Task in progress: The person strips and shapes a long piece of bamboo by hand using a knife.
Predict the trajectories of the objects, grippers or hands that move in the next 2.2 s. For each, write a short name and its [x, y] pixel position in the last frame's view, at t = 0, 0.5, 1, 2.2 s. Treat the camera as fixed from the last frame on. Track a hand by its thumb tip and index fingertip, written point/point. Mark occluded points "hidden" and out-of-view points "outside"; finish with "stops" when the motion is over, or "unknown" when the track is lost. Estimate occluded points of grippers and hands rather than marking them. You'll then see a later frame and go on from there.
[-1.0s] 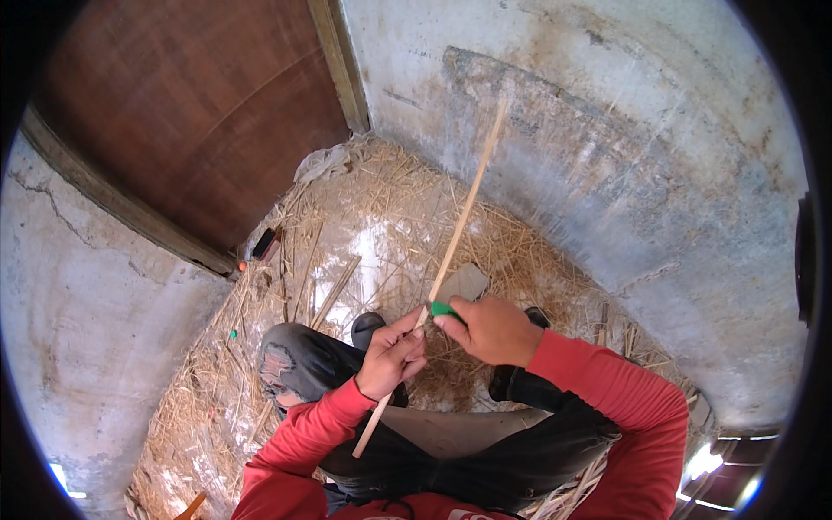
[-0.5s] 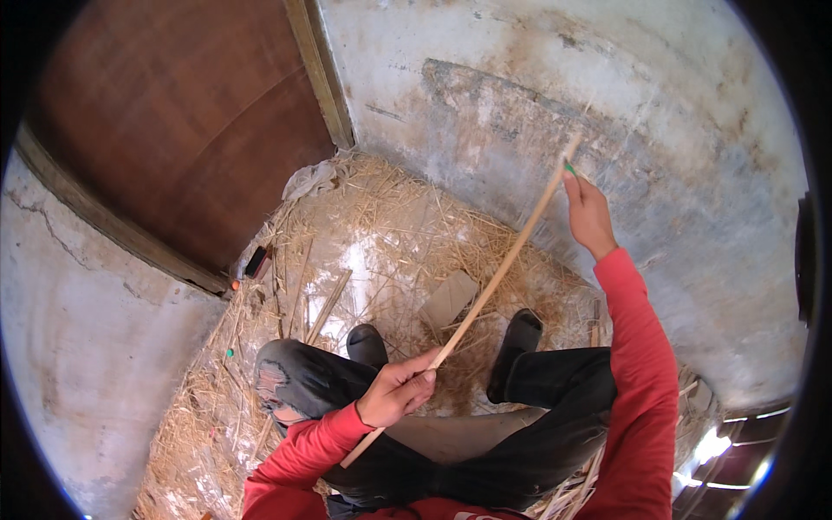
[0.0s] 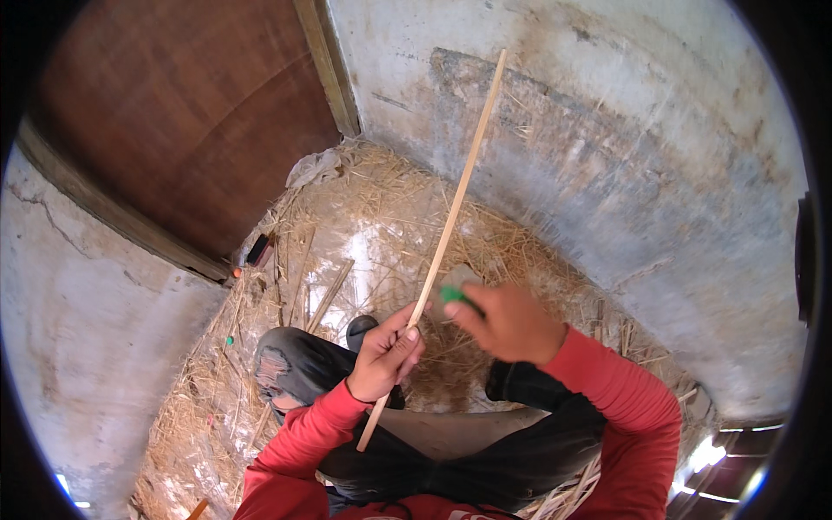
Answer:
long bamboo strip: [439, 253] [423, 258] [458, 307] [444, 254]
green-handled knife: [452, 295] [424, 303] [544, 176] [452, 292]
left hand: [414, 331]/[425, 300] [406, 321]/[414, 294] [415, 376]/[432, 354] [424, 310]/[435, 286]
right hand: [455, 308]/[464, 305] [424, 318]/[445, 308] [534, 183]/[542, 206] [454, 306]/[471, 306]

